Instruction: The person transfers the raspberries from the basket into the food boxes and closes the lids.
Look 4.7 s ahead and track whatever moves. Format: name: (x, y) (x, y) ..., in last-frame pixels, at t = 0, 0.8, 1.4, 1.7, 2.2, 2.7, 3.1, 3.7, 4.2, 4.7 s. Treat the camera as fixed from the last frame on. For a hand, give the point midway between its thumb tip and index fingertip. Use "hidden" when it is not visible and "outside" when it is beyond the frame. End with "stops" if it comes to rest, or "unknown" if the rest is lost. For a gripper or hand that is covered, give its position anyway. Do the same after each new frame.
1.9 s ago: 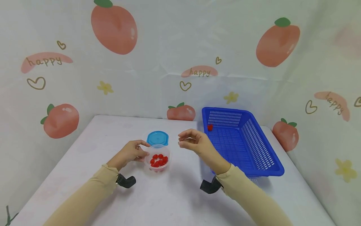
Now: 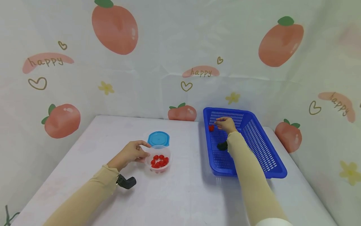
red raspberry: (212, 129) (212, 129) (211, 130) (211, 132) (212, 132) (214, 125) (214, 116) (196, 126) (177, 142) (169, 149)
right hand: (215, 121) (211, 130) (211, 134) (211, 135) (211, 136) (213, 126) (212, 117) (193, 128) (175, 143) (166, 151)

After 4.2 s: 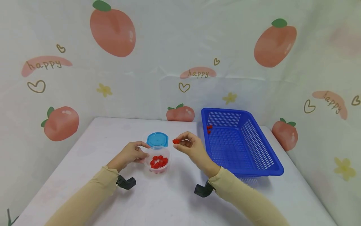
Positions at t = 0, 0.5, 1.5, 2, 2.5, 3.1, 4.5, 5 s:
red raspberry: (176, 141) (168, 148) (165, 152) hidden hidden hidden hidden hidden
right hand: (174, 143) (165, 151) (162, 154) (163, 155) (165, 153) (187, 130) (208, 127) (209, 132)

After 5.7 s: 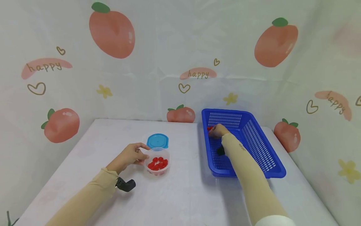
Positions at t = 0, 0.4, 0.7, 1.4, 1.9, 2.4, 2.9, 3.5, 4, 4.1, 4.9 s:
red raspberry: (210, 133) (212, 128) (216, 120) (202, 124) (178, 142) (165, 152) (165, 155) (165, 155) hidden hidden hidden
right hand: (209, 136) (210, 129) (213, 122) (200, 124) (176, 143) (162, 153) (162, 157) (162, 157) (163, 157) (163, 157) (170, 153)

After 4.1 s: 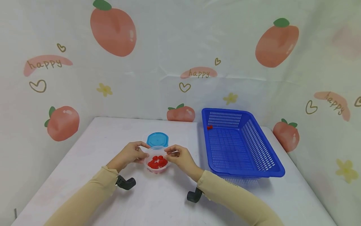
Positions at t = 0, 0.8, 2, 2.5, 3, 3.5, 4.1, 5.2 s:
red raspberry: (212, 127) (212, 127) (212, 127) (212, 127) (212, 127) (213, 133) (221, 119) (195, 123)
right hand: (163, 155) (170, 151) (217, 116) (211, 123) (210, 130) (211, 136) (218, 118) (193, 125)

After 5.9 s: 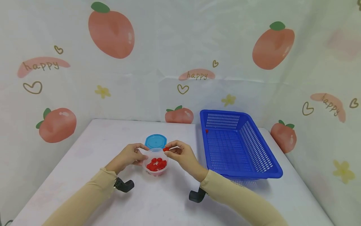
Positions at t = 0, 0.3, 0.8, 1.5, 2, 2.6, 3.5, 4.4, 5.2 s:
red raspberry: (166, 149) (165, 154) (165, 156) hidden hidden hidden hidden hidden hidden
red raspberry: (206, 132) (206, 132) (206, 132) (206, 132) (206, 132) (206, 132) (206, 132) (208, 133) (212, 123)
right hand: (163, 151) (161, 156) (161, 158) (162, 156) (172, 149) (208, 110) (207, 126) (206, 136) (210, 124)

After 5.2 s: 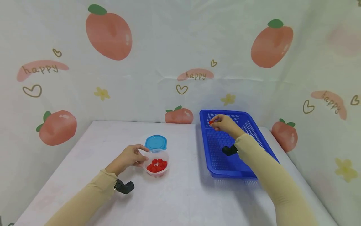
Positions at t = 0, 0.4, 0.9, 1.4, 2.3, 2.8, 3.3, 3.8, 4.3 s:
red raspberry: (212, 122) (209, 121) (202, 125) (185, 135) (162, 164) (164, 163) (164, 162) (163, 165) (163, 165)
right hand: (210, 124) (208, 123) (201, 126) (183, 138) (159, 166) (161, 164) stops

